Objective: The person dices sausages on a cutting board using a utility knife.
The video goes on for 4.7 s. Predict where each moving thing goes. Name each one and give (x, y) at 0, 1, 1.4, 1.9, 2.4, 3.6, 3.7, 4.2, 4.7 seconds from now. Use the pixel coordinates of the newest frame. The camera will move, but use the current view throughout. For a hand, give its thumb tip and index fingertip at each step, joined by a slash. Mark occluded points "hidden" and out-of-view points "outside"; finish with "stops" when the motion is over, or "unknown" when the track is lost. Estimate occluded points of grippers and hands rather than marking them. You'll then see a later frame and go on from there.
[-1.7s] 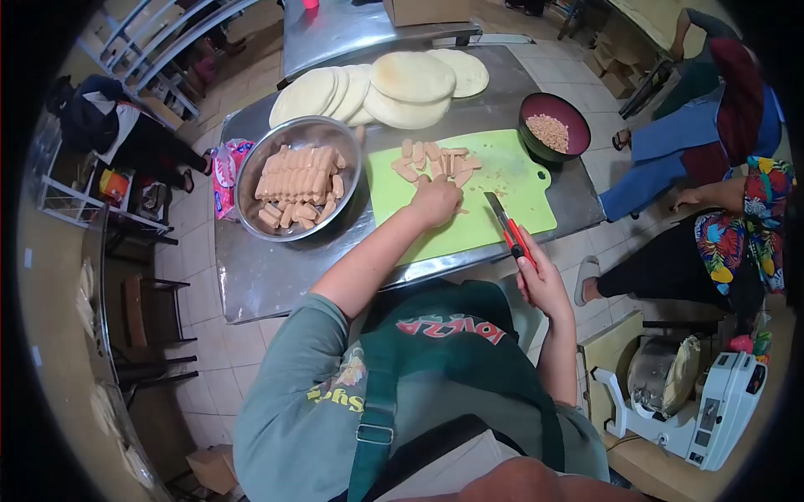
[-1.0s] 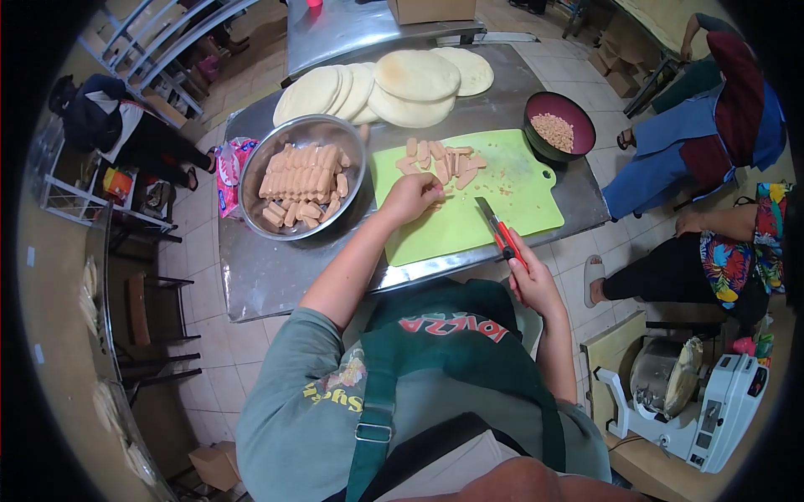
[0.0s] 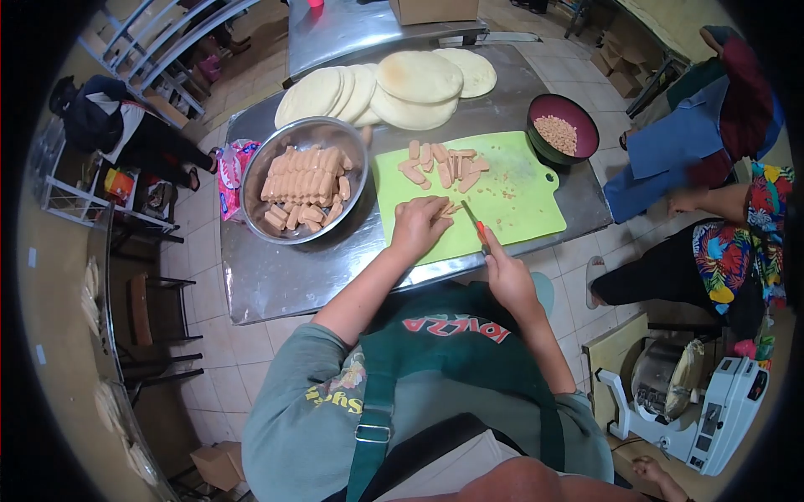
red utility knife: (480, 231) (488, 237) (471, 221) (475, 227) (493, 229) (506, 219) (519, 218) (523, 222) (510, 214)
thin sausage strips: (450, 210) (450, 202) (447, 203) (411, 201) (456, 207) (481, 203) (489, 199) stops
left hand: (449, 222)/(446, 203) (443, 207)/(444, 197) (439, 207)/(440, 200) (404, 209)/(403, 202) (456, 216)/(454, 202) (478, 210)/(480, 197) (485, 207)/(488, 195) (493, 204)/(497, 196) (493, 202)/(496, 196)
right hand: (492, 259)/(490, 229) (501, 268)/(498, 236) (484, 246)/(481, 216) (489, 257)/(486, 228) (502, 261)/(503, 229) (512, 249)/(513, 219) (523, 245)/(526, 218) (529, 252)/(531, 223) (514, 244)/(514, 214)

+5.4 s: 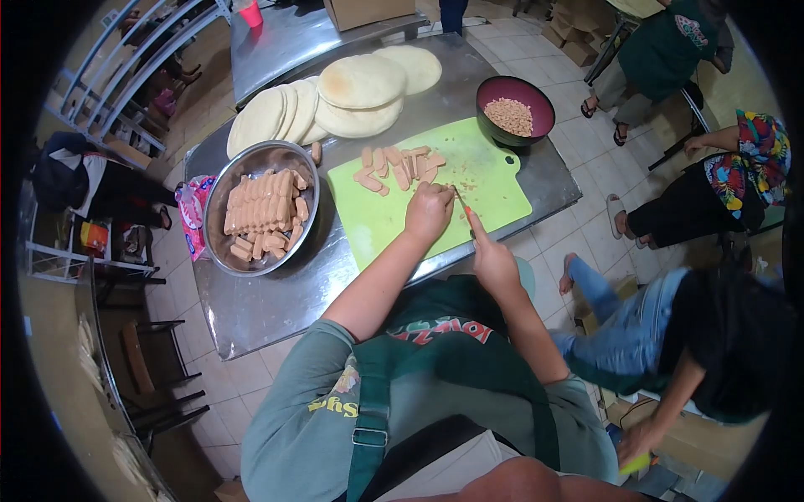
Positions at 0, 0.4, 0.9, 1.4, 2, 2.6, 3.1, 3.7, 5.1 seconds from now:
red utility knife: (470, 215) (467, 210) (471, 215) (473, 226) (471, 227) (471, 222) (467, 232) (465, 234) (452, 215)
thin sausage strips: (451, 192) (449, 193) (450, 194) (449, 196) (447, 196) (446, 197) (443, 200) stops
left hand: (452, 198)/(453, 194) (450, 201)/(447, 201) (448, 202)/(447, 200) (447, 204)/(447, 199) (445, 205)/(442, 202) (442, 206)/(441, 205) (440, 207)/(438, 205) (439, 207)/(437, 205) (436, 210)/(432, 208)
right hand: (475, 243)/(473, 213) (478, 241)/(473, 207) (481, 248)/(478, 213) (485, 261)/(482, 226) (480, 258)/(478, 225) (482, 257)/(478, 223) (478, 266)/(474, 232) (478, 270)/(472, 237) (465, 247)/(456, 214)

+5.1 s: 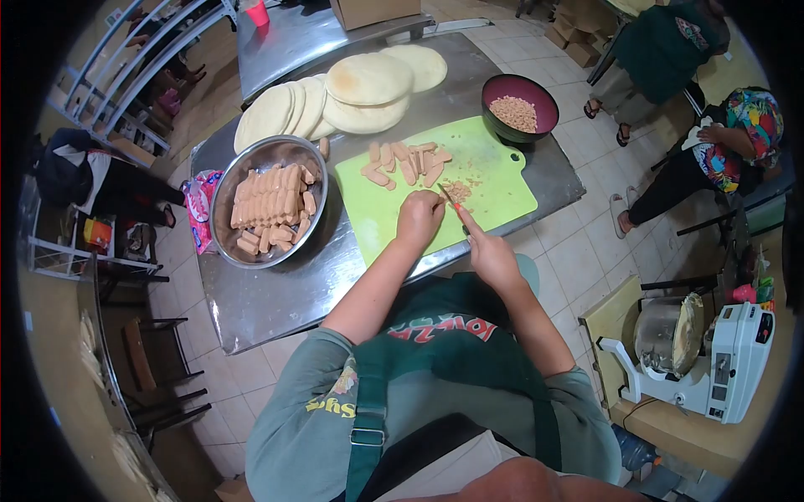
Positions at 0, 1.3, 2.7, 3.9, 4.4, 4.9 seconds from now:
red utility knife: (459, 210) (468, 233) (451, 215) (456, 225) (458, 235) (449, 232)
left hand: (443, 205)/(439, 203) (439, 207)/(435, 207) (436, 208)/(434, 208) (431, 204)/(425, 207) (430, 204)/(426, 206) (388, 196)/(389, 182)
right hand: (472, 241)/(462, 208) (483, 268)/(474, 236) (470, 250)/(455, 215) (474, 260)/(465, 226) (473, 270)/(465, 237) (468, 261)/(458, 229)

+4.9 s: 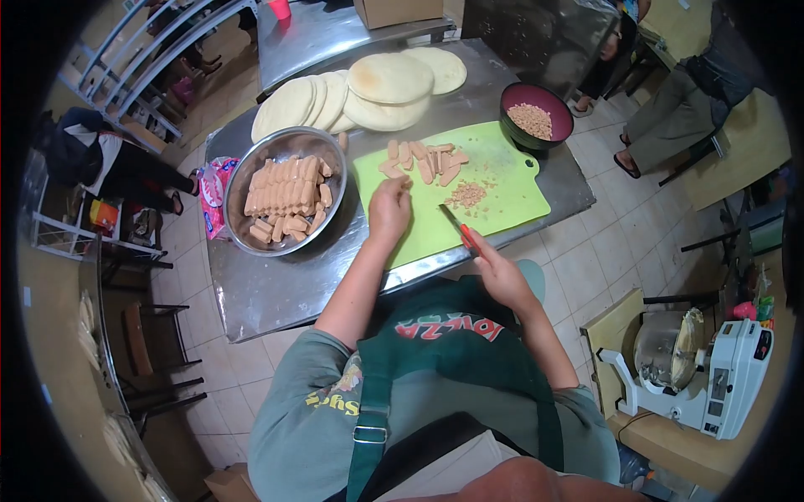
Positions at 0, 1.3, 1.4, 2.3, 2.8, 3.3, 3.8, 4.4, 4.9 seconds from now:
red utility knife: (464, 231) (472, 227) (472, 227) (469, 227) (470, 226) (469, 221) (461, 231) (446, 231) (454, 229)
left hand: (405, 194)/(407, 179) (412, 184)/(405, 165) (417, 171)/(405, 152) (404, 153)/(400, 151) (414, 218)/(425, 205) (425, 220)/(413, 219) (423, 221)/(420, 217) (420, 229)/(424, 220) (428, 223)/(420, 219)
right hand: (481, 261)/(472, 229) (481, 251)/(475, 221) (480, 251)/(475, 220) (480, 254)/(473, 222) (480, 253)/(474, 220) (480, 253)/(474, 222) (473, 256)/(469, 224) (460, 262)/(452, 227) (468, 262)/(462, 227)

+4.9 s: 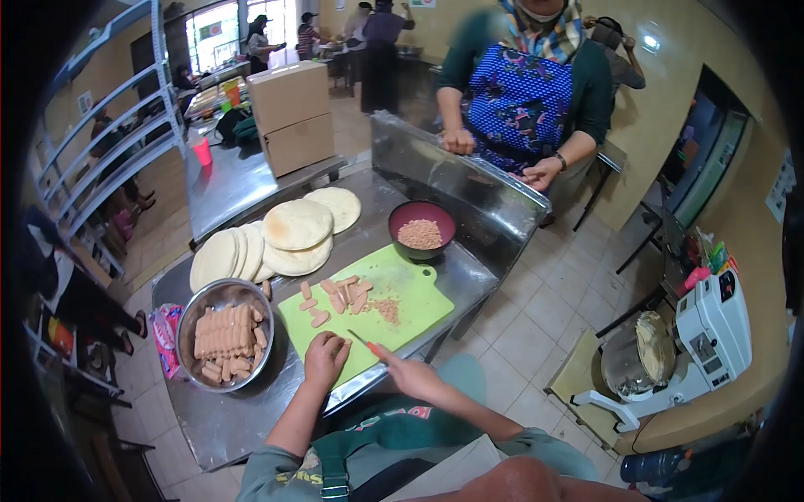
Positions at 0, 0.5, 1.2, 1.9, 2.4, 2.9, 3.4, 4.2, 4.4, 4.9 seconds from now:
red utility knife: (371, 346) (366, 353) (366, 354) (368, 356) (368, 357) (370, 350) (361, 343) (353, 342) (352, 341) (348, 336)
right hand: (391, 370)/(377, 343) (383, 376)/(368, 349) (390, 377)/(369, 352) (386, 380)/(370, 354) (389, 382)/(368, 357) (390, 368)/(372, 346) (381, 360)/(370, 341) (375, 359)/(355, 339) (375, 359)/(354, 339) (365, 347)/(346, 331)

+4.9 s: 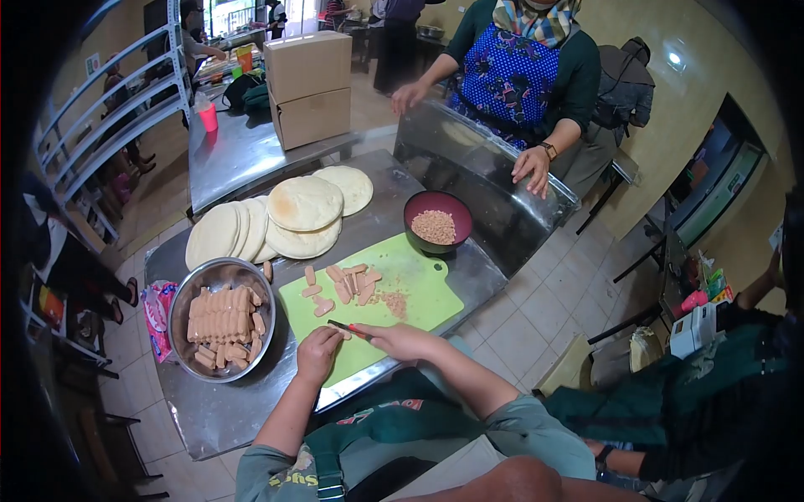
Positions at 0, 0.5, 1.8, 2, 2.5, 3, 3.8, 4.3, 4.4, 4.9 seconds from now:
red utility knife: (354, 330) (365, 340) (359, 334) (356, 336) (348, 333) (372, 350) (353, 339) (351, 335) (350, 335) (366, 349)
right hand: (372, 343)/(353, 324) (382, 358)/(363, 337) (380, 354)/(366, 332) (378, 356)/(363, 332) (369, 351)/(351, 327) (398, 371)/(379, 348) (377, 361)/(359, 338) (372, 356)/(353, 332) (372, 357)/(353, 332) (389, 372)/(372, 347)

